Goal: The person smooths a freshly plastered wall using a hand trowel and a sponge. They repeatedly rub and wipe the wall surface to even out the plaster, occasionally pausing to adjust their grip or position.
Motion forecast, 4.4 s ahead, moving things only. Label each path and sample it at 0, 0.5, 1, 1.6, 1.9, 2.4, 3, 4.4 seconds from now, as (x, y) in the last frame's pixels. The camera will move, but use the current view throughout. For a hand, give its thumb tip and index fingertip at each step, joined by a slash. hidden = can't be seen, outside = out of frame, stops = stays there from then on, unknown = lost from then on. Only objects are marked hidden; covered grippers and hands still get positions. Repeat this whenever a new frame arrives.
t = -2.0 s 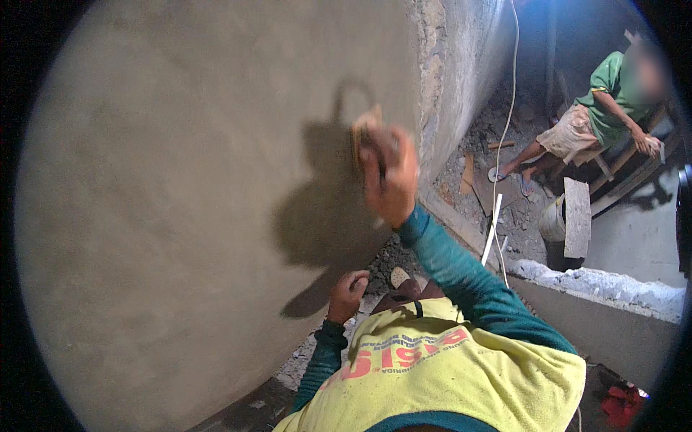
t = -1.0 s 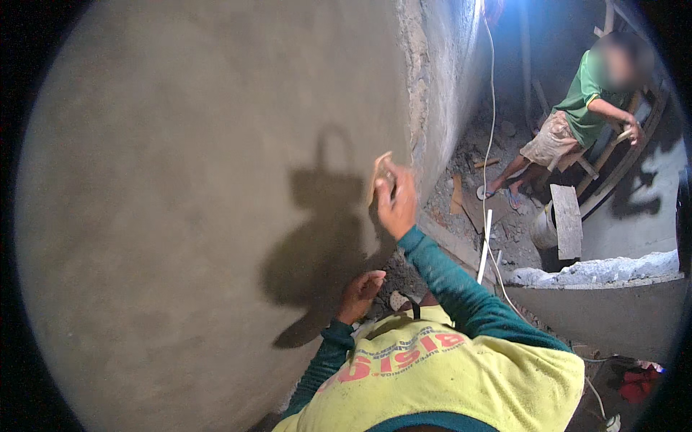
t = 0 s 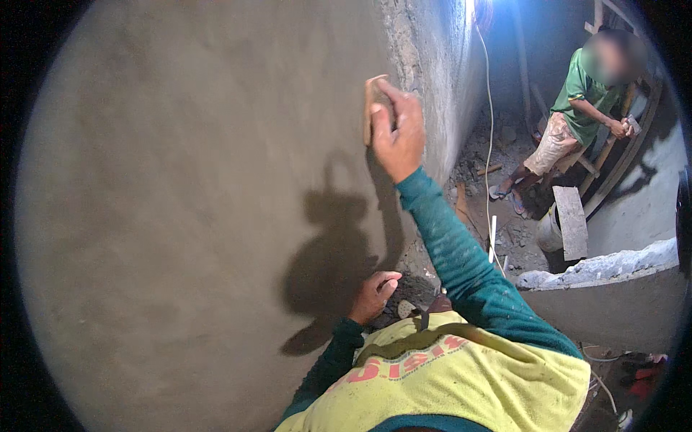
small wooden hand float: (374, 108) (370, 102) (334, 74) (342, 10) outside (276, 32) outside outside
left hand: (395, 283)/(397, 277) (391, 275)/(396, 269) (393, 274)/(397, 269) (392, 269)/(396, 261) (401, 266)/(406, 260) (393, 254)/(399, 246) (412, 252)/(417, 247) (409, 247)/(414, 243)
right hand: (376, 120)/(380, 97) (373, 90)/(371, 68) (354, 81)/(350, 54) (350, 5)/outside outside (297, 18)/outside outside outside

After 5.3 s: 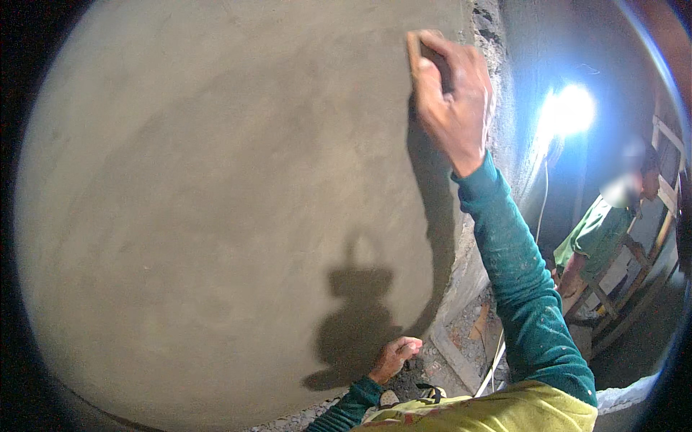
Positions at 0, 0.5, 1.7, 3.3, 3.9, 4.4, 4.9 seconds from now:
small wooden hand float: (419, 65) (359, 115) (319, 281) (285, 307) (373, 303) (325, 333) (361, 320)
left hand: (415, 347)/(421, 344) (424, 348)/(430, 346) (340, 388)/(345, 379) (311, 421)/(317, 412) (315, 424)/(323, 416) (299, 410)/(307, 402) (300, 414)/(284, 395)
right hand: (414, 87)/(411, 52) (378, 142)/(363, 107) (325, 286)/(325, 272) (290, 313)/(282, 298) (371, 301)/(376, 283) (332, 332)/(334, 317) (360, 319)/(366, 305)

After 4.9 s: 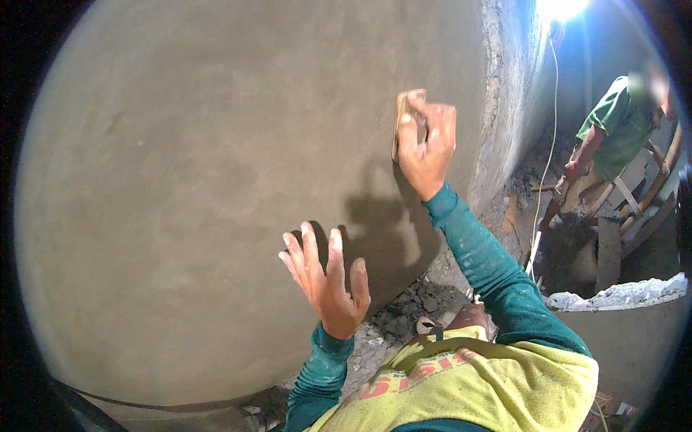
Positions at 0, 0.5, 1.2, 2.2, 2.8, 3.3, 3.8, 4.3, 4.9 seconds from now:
small wooden hand float: (408, 122) (388, 133) (391, 113) (399, 148) (446, 146) (431, 147) (455, 117) (470, 148) (436, 91)
left hand: (358, 260)/(337, 231) (372, 242)/(337, 210) (366, 236)/(324, 207) (367, 235)/(327, 208) (371, 234)/(329, 204) (370, 232)/(329, 203) (385, 228)/(341, 199) (417, 221)/(378, 186) (385, 220)/(343, 191)
right hand: (406, 120)/(409, 103) (398, 138)/(396, 120) (401, 124)/(403, 103) (406, 150)/(408, 133) (447, 140)/(452, 128) (439, 139)/(441, 124) (453, 124)/(457, 111) (462, 146)/(465, 132) (437, 113)/(439, 97)

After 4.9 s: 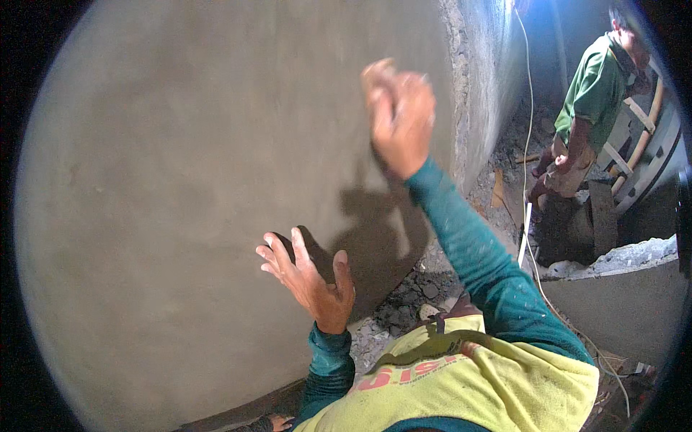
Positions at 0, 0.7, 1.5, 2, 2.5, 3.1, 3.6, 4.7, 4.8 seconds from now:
small wooden hand float: (377, 86) (294, 70) (312, 36) (397, 36) (406, 58) (383, 34) (451, 165) outside outside
left hand: (343, 246)/(293, 225) (326, 258)/(278, 238) (314, 271)/(269, 255) (337, 239)/(304, 215) (390, 181)/(363, 166) (418, 152)/(399, 139) (414, 188)/(406, 176) (407, 202)/(405, 186) (409, 202)/(408, 186)
right hand: (383, 111)/(383, 92) (312, 87)/(296, 67) (328, 56)/(321, 39) (393, 48)/(390, 31) (397, 65)/(393, 43) (393, 59)/(386, 37) (457, 151)/(456, 148) outside outside

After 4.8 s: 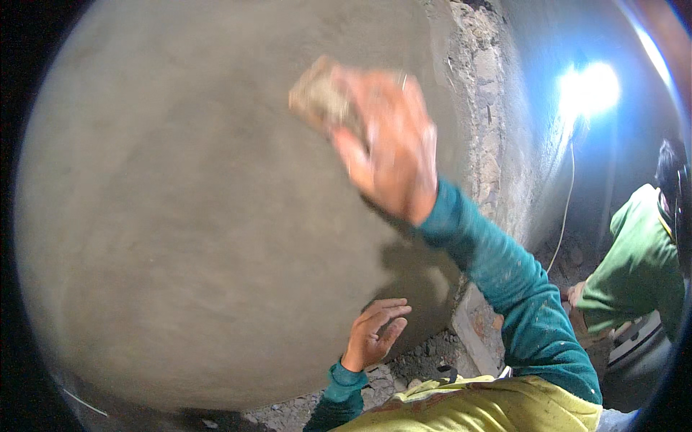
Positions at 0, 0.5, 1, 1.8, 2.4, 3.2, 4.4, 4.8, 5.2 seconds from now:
small wooden hand float: (322, 99) (347, 146) (400, 191) (516, 269) (482, 321) (452, 385) (424, 366) (415, 361) (414, 357)
left hand: (400, 323)/(405, 311) (412, 336)/(415, 322) (405, 350)/(409, 334) (410, 366)/(407, 358) (437, 416)/(428, 421) outside (421, 355)/(420, 345) (421, 331)/(427, 319) (403, 309)/(412, 302)
right hand: (355, 119)/(360, 81) (363, 155)/(361, 113) (401, 203)/(402, 172) (506, 271)/(506, 265) (483, 311)/(483, 316) (451, 375)/(450, 378) (424, 364)/(424, 364) (415, 359)/(418, 356) (415, 354)/(418, 353)

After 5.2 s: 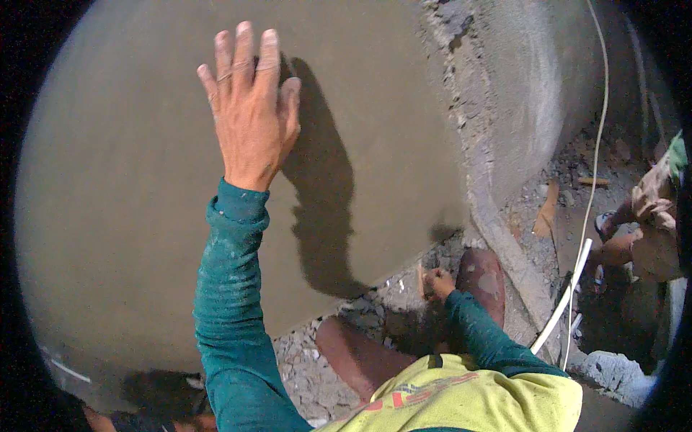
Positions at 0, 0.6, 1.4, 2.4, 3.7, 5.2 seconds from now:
left hand: (291, 80)/(277, 31) (345, 197)/(331, 151) (425, 113)/(438, 71) (433, 136)/(446, 102) (353, 182)/(356, 145) (404, 283)/(412, 266)

